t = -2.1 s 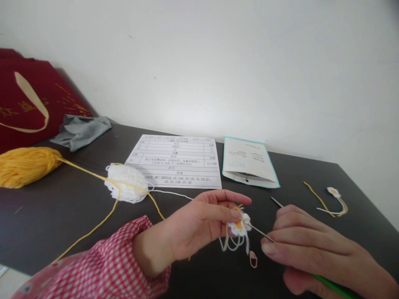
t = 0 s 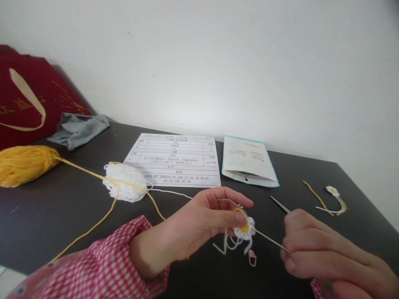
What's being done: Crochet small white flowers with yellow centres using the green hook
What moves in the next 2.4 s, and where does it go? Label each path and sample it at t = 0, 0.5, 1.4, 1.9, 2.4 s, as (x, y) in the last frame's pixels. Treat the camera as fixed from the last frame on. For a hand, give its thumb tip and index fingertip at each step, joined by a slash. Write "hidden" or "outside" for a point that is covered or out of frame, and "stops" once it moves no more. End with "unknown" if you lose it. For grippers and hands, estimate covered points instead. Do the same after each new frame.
green-handled crochet hook: (277, 244) (270, 238) (269, 249) (278, 265) (284, 268)
white and yellow crochet flower in progress: (244, 228) (244, 220) (240, 233) (243, 247) (245, 259)
left hand: (254, 219)/(251, 206) (255, 213)/(248, 203) (249, 224)/(249, 221) (250, 240)/(255, 238) (249, 250)/(258, 247)
right hand: outside/(289, 281) (281, 292)/(258, 261) (291, 292)/(264, 268) outside outside

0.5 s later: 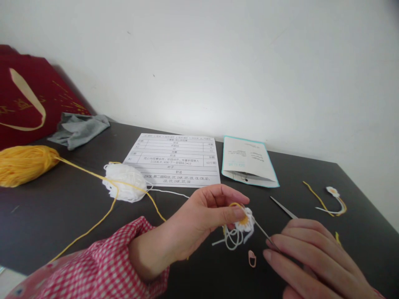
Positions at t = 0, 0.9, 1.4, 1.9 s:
green-handled crochet hook: (269, 238) (269, 249) (277, 266) (284, 269)
white and yellow crochet flower in progress: (244, 221) (239, 234) (242, 248) (244, 260)
left hand: (255, 214)/(248, 204) (249, 225)/(249, 222) (249, 241)/(255, 239) (249, 250)/(258, 248)
right hand: (281, 293)/(257, 262) (291, 293)/(264, 269) outside outside

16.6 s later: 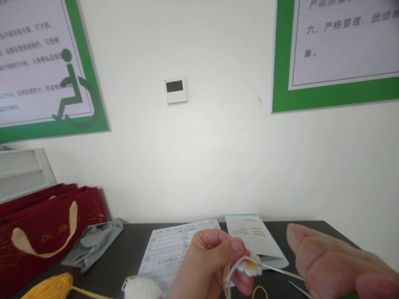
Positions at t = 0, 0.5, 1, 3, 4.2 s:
green-handled crochet hook: hidden (315, 251) (322, 257) (316, 273) hidden
white and yellow crochet flower in progress: (249, 265) (246, 262) (248, 264) (245, 260) (255, 294)
left hand: (247, 237)/(245, 256) (241, 236)/(240, 252) (244, 237)/(241, 252) (253, 246)/(242, 251) (254, 281)/(249, 276)

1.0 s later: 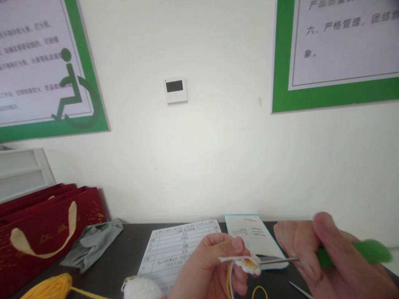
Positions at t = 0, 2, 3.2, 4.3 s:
green-handled crochet hook: (323, 257) (317, 273) hidden hidden
white and yellow crochet flower in progress: (249, 264) (246, 261) (256, 294) (240, 236)
left hand: (244, 237)/(241, 252) (253, 247)/(243, 251) (255, 282)/(249, 276) (242, 234)/(231, 231)
right hand: (319, 215)/(311, 282) (335, 250)/(302, 293) unknown

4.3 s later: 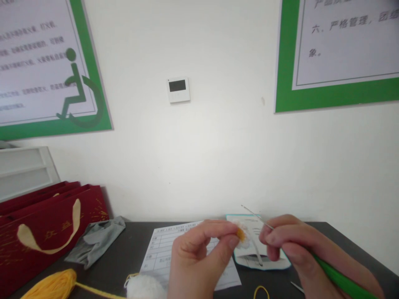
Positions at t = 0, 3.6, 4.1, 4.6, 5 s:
green-handled crochet hook: hidden hidden hidden (304, 265) (315, 262)
white and yellow crochet flower in progress: (243, 236) (239, 241) (240, 242) (241, 241) (230, 225)
left hand: (245, 233)/(234, 231) (236, 233)/(236, 238) (236, 234)/(238, 241) (243, 233)/(240, 237) (232, 219)/(232, 222)

